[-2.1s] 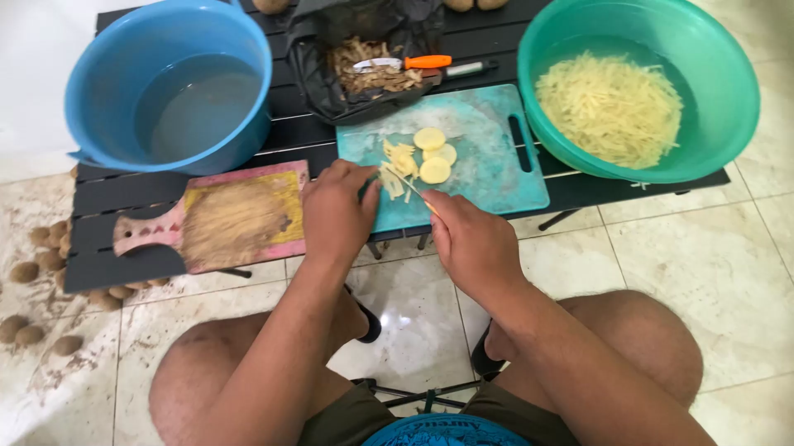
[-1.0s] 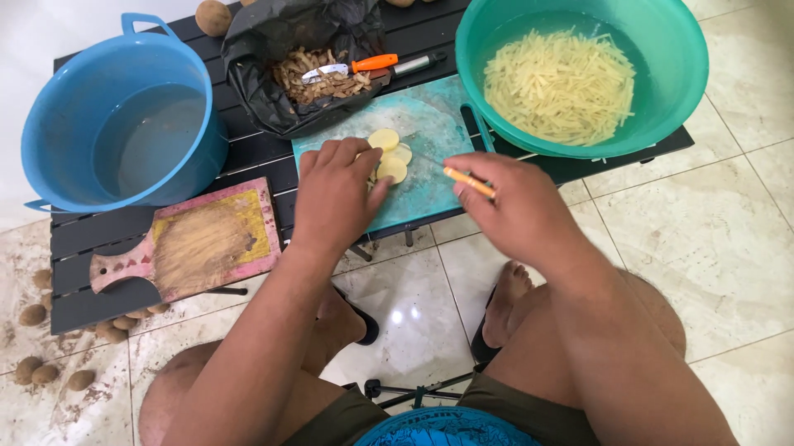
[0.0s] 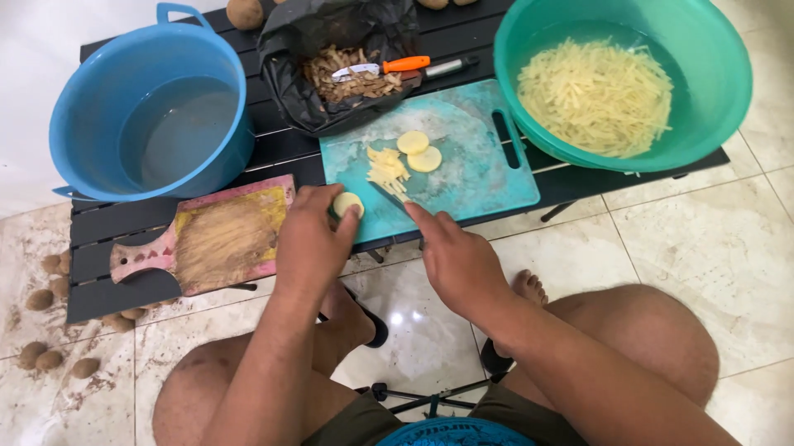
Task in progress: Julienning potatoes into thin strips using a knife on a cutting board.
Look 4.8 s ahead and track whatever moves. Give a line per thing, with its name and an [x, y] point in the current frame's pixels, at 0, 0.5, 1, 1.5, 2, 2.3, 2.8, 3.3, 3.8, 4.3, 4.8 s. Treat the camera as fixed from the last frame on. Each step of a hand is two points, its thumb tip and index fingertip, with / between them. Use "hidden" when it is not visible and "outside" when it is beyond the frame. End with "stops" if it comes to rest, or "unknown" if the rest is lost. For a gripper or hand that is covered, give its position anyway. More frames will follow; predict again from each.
small knife with yellow-orange handle: [395, 201] [383, 207] [385, 210] [382, 211] [381, 191] [377, 199] [375, 199] [376, 198] [377, 201] [374, 195] [375, 202]
left hand: [353, 212]/[343, 189] [366, 211]/[355, 192] stops
right hand: [433, 244]/[407, 203] [419, 262]/[394, 218] [420, 263]/[397, 218] [414, 268]/[388, 219] [412, 249]/[392, 202] [413, 257]/[390, 210] [408, 256]/[386, 212] [409, 253]/[389, 210] [410, 256]/[391, 211] [406, 250]/[388, 206] [409, 257]/[389, 211]

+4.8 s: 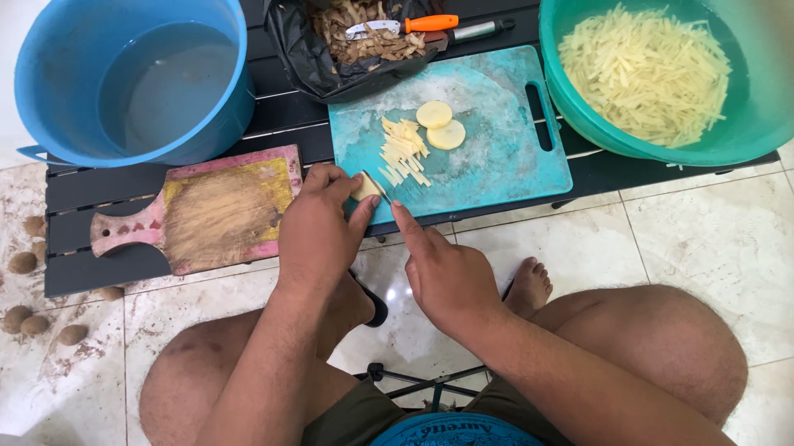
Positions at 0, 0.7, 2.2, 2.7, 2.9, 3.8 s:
small knife with yellow-orange handle: [382, 193] [385, 188] [387, 187] [379, 183] stops
right hand: [418, 254]/[397, 204] [417, 251]/[399, 201] [423, 249]/[402, 199] [413, 245]/[389, 199] stops

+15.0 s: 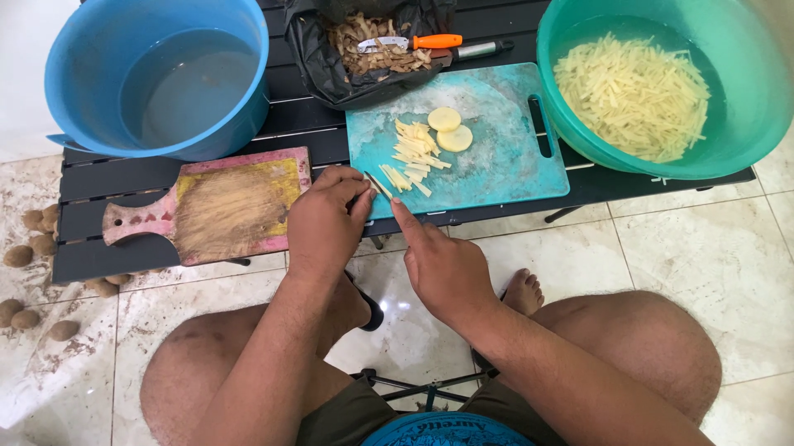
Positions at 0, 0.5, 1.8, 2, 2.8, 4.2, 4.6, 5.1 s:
right hand: [417, 247]/[396, 203] [413, 233]/[392, 192] [420, 245]/[396, 202] [418, 245]/[396, 202] [421, 234]/[396, 195] [419, 238]/[394, 200] [415, 228]/[394, 190] [420, 234]/[395, 197]

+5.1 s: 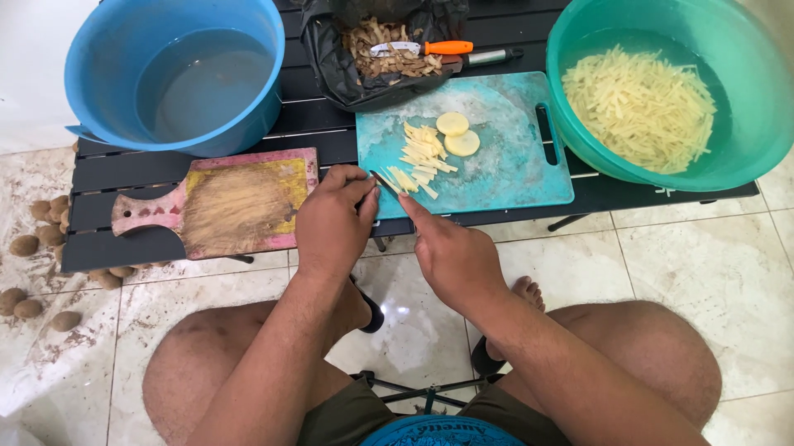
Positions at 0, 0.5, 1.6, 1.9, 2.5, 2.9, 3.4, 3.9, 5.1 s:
small knife with yellow-orange handle: [391, 187] [388, 180] [452, 186] [485, 176] [546, 134] [480, 175] [411, 175] [418, 194] [423, 197]
round potato slice: [453, 124] [453, 124] [453, 124] [453, 124] [457, 123] [395, 70] [366, 173] [382, 182] [384, 183]
left hand: [375, 192]/[376, 183] [377, 192]/[377, 183] [421, 209]/[442, 178] [420, 197]/[429, 170] [453, 136]/[453, 115] [393, 74]/[399, 50] [365, 178]/[366, 157] [379, 191]/[374, 164] [394, 198]/[380, 172]
right hand: [426, 236]/[403, 199] [421, 228]/[401, 193] [456, 208]/[451, 180] [497, 201]/[489, 173] [559, 152]/[553, 133] [497, 206]/[486, 162] [442, 228]/[424, 186] [450, 241]/[434, 208] [448, 237]/[434, 200]

